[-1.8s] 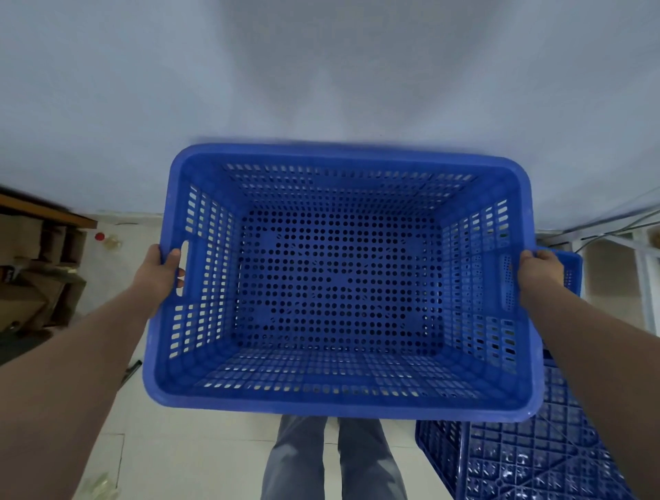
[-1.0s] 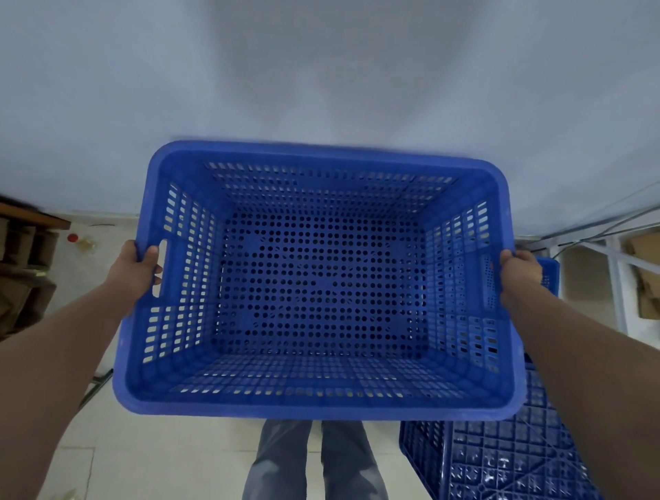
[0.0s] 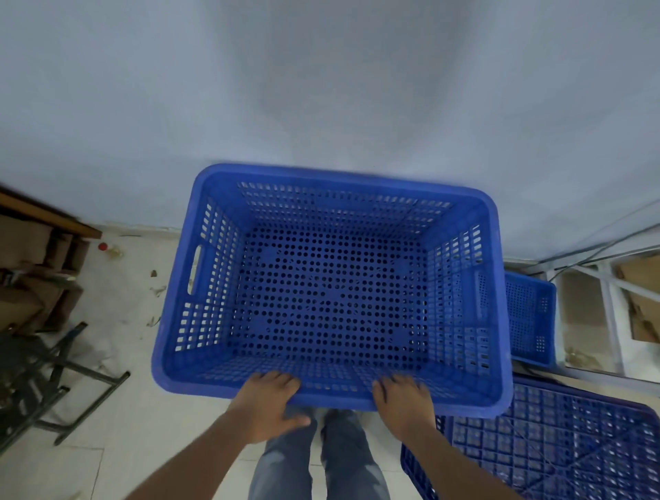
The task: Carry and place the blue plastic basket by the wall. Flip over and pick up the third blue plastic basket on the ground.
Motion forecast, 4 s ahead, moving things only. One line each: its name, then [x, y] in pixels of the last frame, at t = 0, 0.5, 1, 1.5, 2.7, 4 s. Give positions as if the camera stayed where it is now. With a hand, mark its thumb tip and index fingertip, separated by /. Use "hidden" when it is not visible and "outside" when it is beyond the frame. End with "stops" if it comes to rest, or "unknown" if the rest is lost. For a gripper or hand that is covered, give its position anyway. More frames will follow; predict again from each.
blue plastic basket: [335, 291] [333, 290] [395, 327] stops
dark blue plastic basket: [552, 454] [552, 454] [552, 454] [552, 454] [552, 454] [552, 469]
left hand: [311, 415]/[303, 382] [306, 404]/[301, 381] [328, 332]/[319, 299] [504, 197]/[485, 125] outside outside
right hand: [375, 366]/[380, 385] [373, 366]/[378, 374] [400, 343]/[403, 348] outside unknown

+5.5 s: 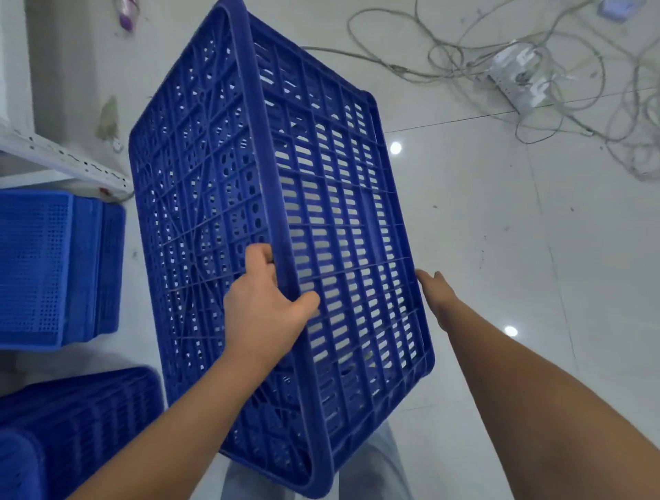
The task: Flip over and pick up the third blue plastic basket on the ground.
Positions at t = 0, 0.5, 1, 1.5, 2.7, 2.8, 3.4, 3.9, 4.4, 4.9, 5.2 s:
dark blue plastic basket: [278, 247] [294, 241] [320, 233] [314, 240] [242, 248] [243, 256] [268, 267] [286, 258] [293, 257] [296, 258] [297, 270]
left hand: [310, 287]/[283, 260] [180, 282]/[161, 264] [192, 289]/[200, 265] [198, 286]/[174, 257] [238, 256]/[187, 209] [199, 271]/[159, 226] [150, 321]/[138, 289] [192, 331]/[174, 308] [209, 333]/[191, 318] [294, 361]/[274, 360] [254, 361]/[262, 390]
right hand: [415, 266]/[434, 273] [376, 241]/[375, 249] [387, 246]/[380, 252] [388, 253]/[379, 267] [424, 270]/[400, 287] [411, 269]/[391, 287] [381, 324]/[433, 331] [405, 321]/[449, 302] [360, 366]/[383, 353] [424, 285]/[433, 262] [428, 279]/[434, 261]

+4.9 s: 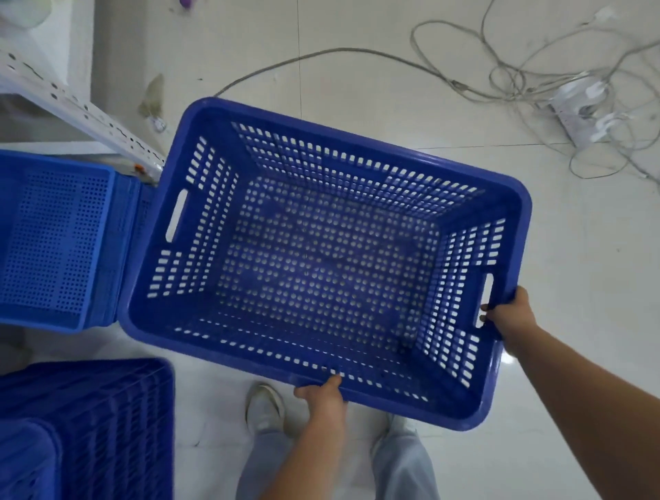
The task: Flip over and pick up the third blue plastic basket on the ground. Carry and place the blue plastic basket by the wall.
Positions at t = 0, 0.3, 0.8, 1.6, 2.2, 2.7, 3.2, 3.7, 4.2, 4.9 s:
dark blue plastic basket: [328, 264] [328, 276] [322, 271] [310, 309] hidden hidden hidden hidden hidden hidden
left hand: [340, 379]/[314, 374] [302, 375]/[310, 409] [185, 249]/[150, 235] [76, 249]/[77, 268] unknown
right hand: [487, 316]/[496, 292] [493, 310]/[498, 291] [494, 308]/[496, 290] [564, 290]/[570, 264] unknown

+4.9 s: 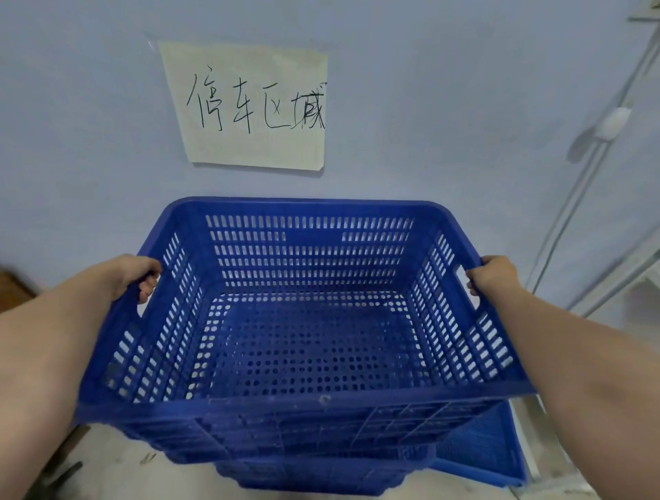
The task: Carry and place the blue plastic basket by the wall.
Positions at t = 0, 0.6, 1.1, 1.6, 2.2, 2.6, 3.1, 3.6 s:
left hand: [157, 274]/[151, 273] [166, 270]/[165, 271] [179, 281]/[180, 282] [177, 288]/[176, 289] [185, 281]/[184, 285] stops
right hand: [471, 275]/[469, 271] [466, 306]/[464, 299] [452, 310]/[450, 306] [456, 314]/[452, 312] [454, 306]/[455, 303] [441, 302]/[455, 306] [442, 304]/[450, 310] [442, 306]/[452, 313]

